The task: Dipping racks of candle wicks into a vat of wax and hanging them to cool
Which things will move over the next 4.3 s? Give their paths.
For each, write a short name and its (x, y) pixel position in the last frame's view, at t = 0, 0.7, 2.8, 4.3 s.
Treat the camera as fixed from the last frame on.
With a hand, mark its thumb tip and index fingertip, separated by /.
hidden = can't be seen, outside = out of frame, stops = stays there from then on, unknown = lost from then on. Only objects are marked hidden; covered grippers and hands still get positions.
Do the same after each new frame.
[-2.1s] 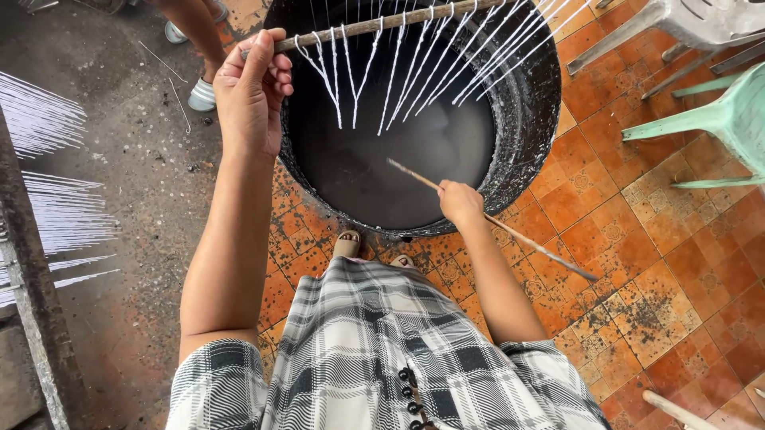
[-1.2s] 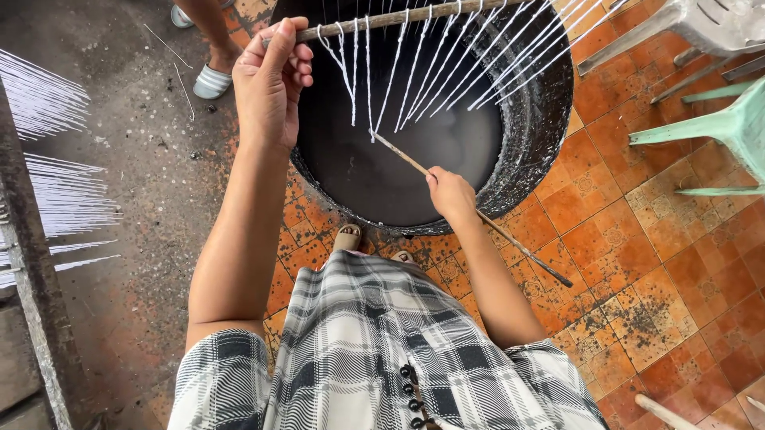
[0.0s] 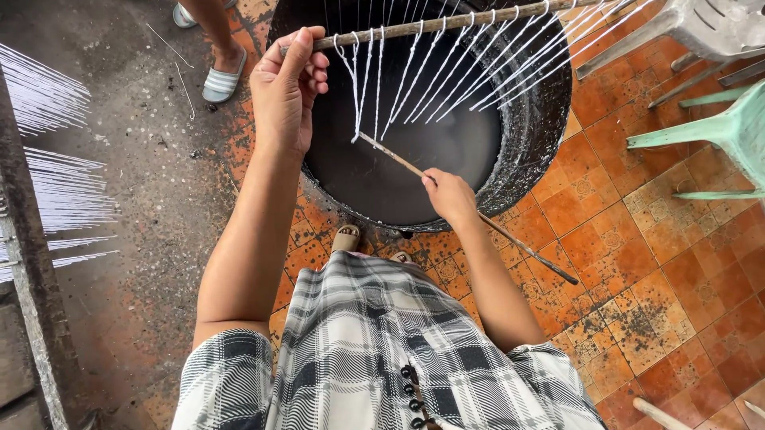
wooden rod with white wicks: (466, 19) (485, 32) (486, 37) (492, 41)
thin wooden stick: (469, 208) (485, 156) (469, 208) (460, 210)
left hand: (306, 34)/(321, 31) (316, 44)/(330, 42) (314, 46)/(328, 43) (315, 50)/(330, 48)
right hand: (428, 177)/(425, 181) (480, 168)/(464, 160) (424, 178)/(427, 187) (415, 183)/(418, 193)

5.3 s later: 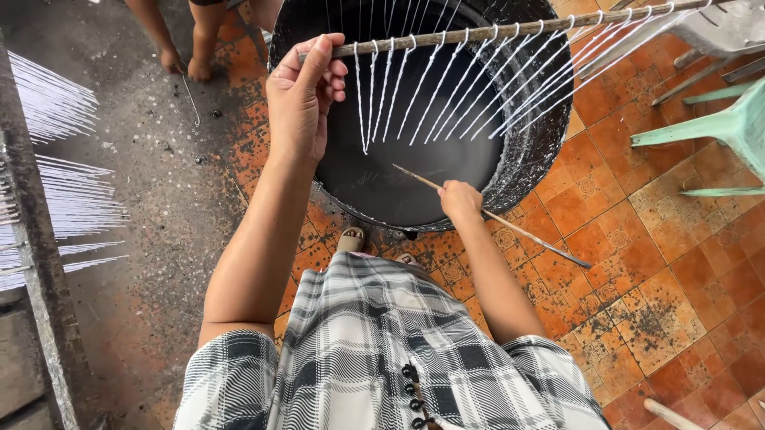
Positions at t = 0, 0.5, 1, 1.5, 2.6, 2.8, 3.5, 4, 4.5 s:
wooden rod with white wicks: (502, 31) (484, 54) (487, 67) (486, 57) (466, 31) (467, 29) (468, 30) (470, 11) (475, 13)
thin wooden stick: (490, 216) (546, 175) (424, 94) (539, 150) (577, 238) (579, 213) (608, 204) (564, 219) (584, 225)
left hand: (325, 41)/(340, 37) (320, 51)/(333, 51) (331, 60)/(344, 61) (328, 54)/(342, 55) (310, 31)/(323, 32) (311, 29)/(324, 30) (313, 29)/(326, 30) (300, 11)/(315, 14) (299, 4)/(313, 7)
right hand: (442, 187)/(445, 197) (507, 170)/(501, 170) (413, 99)/(404, 63) (525, 147)/(516, 126) (539, 181)/(535, 204) (563, 172)/(551, 190) (598, 162)/(581, 180) (533, 165)/(532, 185) (570, 193)/(557, 199)

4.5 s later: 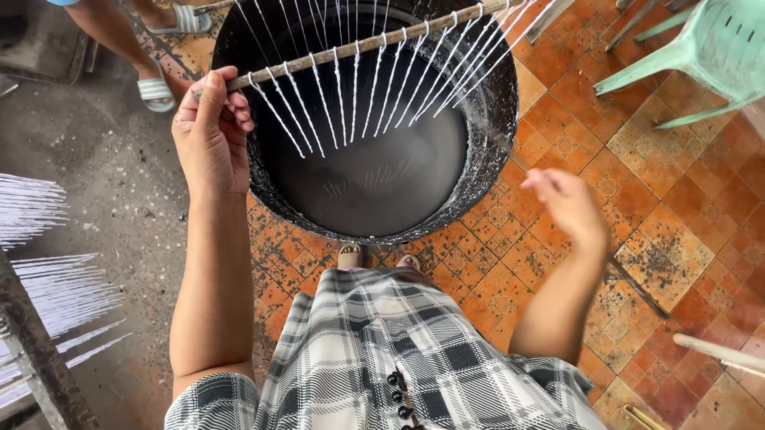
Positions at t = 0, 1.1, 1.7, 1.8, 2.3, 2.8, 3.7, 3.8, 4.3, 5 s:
wooden rod with white wicks: (388, 38) (415, 72) (411, 63) (409, 59) (396, 58) (415, 84) (411, 78) (404, 79) (321, 182) outside
thin wooden stick: (556, 203) (529, 64) (581, 162) (580, 186) (547, 183) (541, 173) (575, 161) (583, 163) (574, 186) (386, 263)
left hand: (215, 76)/(231, 74) (234, 117)/(249, 111) (228, 132)/(242, 125) (223, 133)/(236, 126) (206, 156)/(222, 145) (237, 173)/(250, 165) (216, 182)/(234, 176) (203, 191)/(222, 180) (43, 327)/(64, 342) outside
right hand: (534, 175)/(524, 183) (522, 62)/(512, 35) (575, 158)/(563, 173) (564, 171)/(555, 185) (502, 145)/(508, 164) (486, 144)/(496, 154) (500, 141)/(512, 150) (503, 147)/(517, 156) (510, 163)/(513, 174) (387, 280)/(400, 288)

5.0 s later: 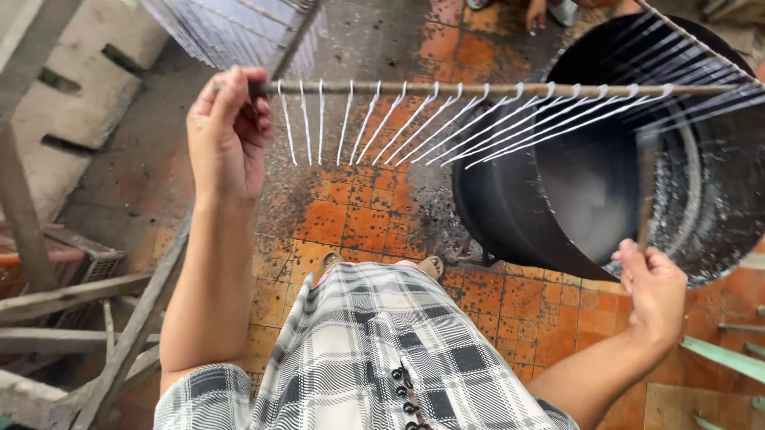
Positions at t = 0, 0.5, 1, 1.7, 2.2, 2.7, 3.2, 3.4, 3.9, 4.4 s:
wooden rod with white wicks: (484, 90) (309, 134) (160, 46) (54, 32) (145, 37) (177, 22) (181, 17) (184, 20) (181, 14) (175, 6)
thin wooden stick: (643, 233) (482, 110) outside outside (267, 19) (286, 36) (266, 45) (263, 47) (287, 51) outside
left hand: (242, 77)/(256, 80) (94, 181)/(115, 179) outside outside outside outside outside outside outside outside
right hand: (625, 243)/(619, 259) (464, 87)/(457, 72) outside outside (252, 53)/(254, 48) (271, 59)/(275, 57) (261, 53)/(262, 50) (260, 54)/(262, 50) (269, 65)/(274, 55) (302, 2)/outside

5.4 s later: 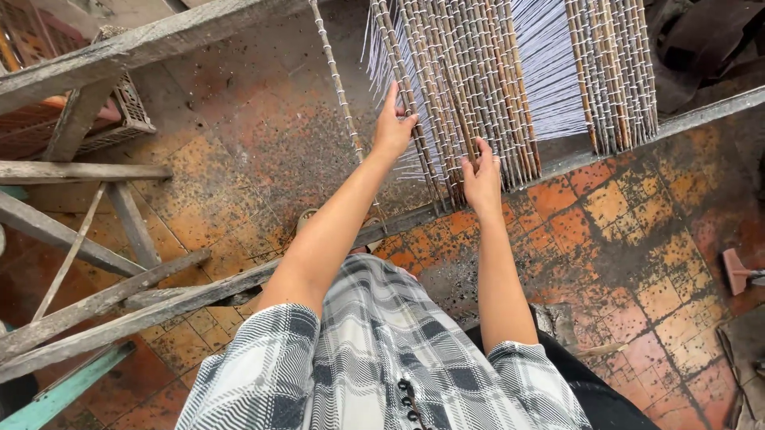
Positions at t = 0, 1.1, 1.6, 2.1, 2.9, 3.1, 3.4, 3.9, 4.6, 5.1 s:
wooden rod with white wicks: (343, 102) (343, 102) (350, 109) (385, 105) (405, 101) (406, 102) (406, 98) (405, 96) (411, 86) (411, 86)
thin wooden stick: (467, 137) (466, 131) (465, 127) (465, 125) (465, 124) (465, 125) (463, 123) (462, 126) (465, 135) (313, 217)
left hand: (414, 118)/(393, 82) (347, 105)/(340, 89) (363, 136)/(357, 136) (392, 128)/(388, 125) (411, 119)/(407, 116) (412, 119)/(408, 116) (412, 118)/(409, 115) (413, 119)/(409, 115) (357, 140)/(356, 136) (317, 185)/(334, 181)
right hand: (463, 161)/(478, 140) (444, 181)/(480, 136) (443, 184)/(479, 139) (441, 183)/(478, 139) (440, 183)/(477, 137) (440, 183)/(477, 138) (440, 183)/(477, 139) (437, 185)/(474, 139) (446, 181)/(478, 148) (347, 117)/(364, 96)

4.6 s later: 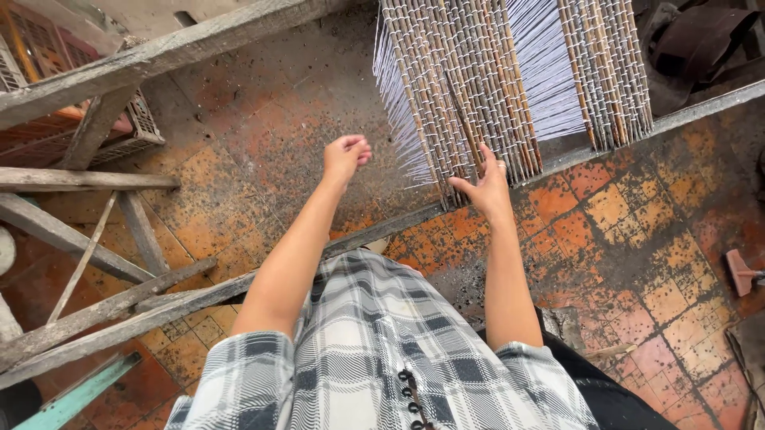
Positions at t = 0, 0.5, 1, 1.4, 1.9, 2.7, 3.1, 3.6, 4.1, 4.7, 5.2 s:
thin wooden stick: (469, 134) (326, 212) (317, 154) (353, 154) (359, 152) (268, 163) (331, 112) (351, 98) (312, 147) (310, 176) outside
left hand: (365, 142)/(364, 139) (330, 181)/(345, 177) (296, 182)/(304, 172) (344, 159)/(344, 164) (356, 159)/(351, 166) (259, 175)/(259, 174) (322, 124)/(326, 113) (346, 106)/(349, 98) (304, 160)/(305, 158) (277, 194)/(285, 189) outside
right hand: (451, 179)/(481, 146) (359, 114)/(374, 96) (413, 156)/(438, 130) (416, 142)/(434, 119) (416, 133)/(433, 110) (402, 181)/(428, 162) (392, 167)/(417, 146) (398, 163)/(421, 141) (390, 182)/(406, 162) (353, 301)/(362, 288) outside

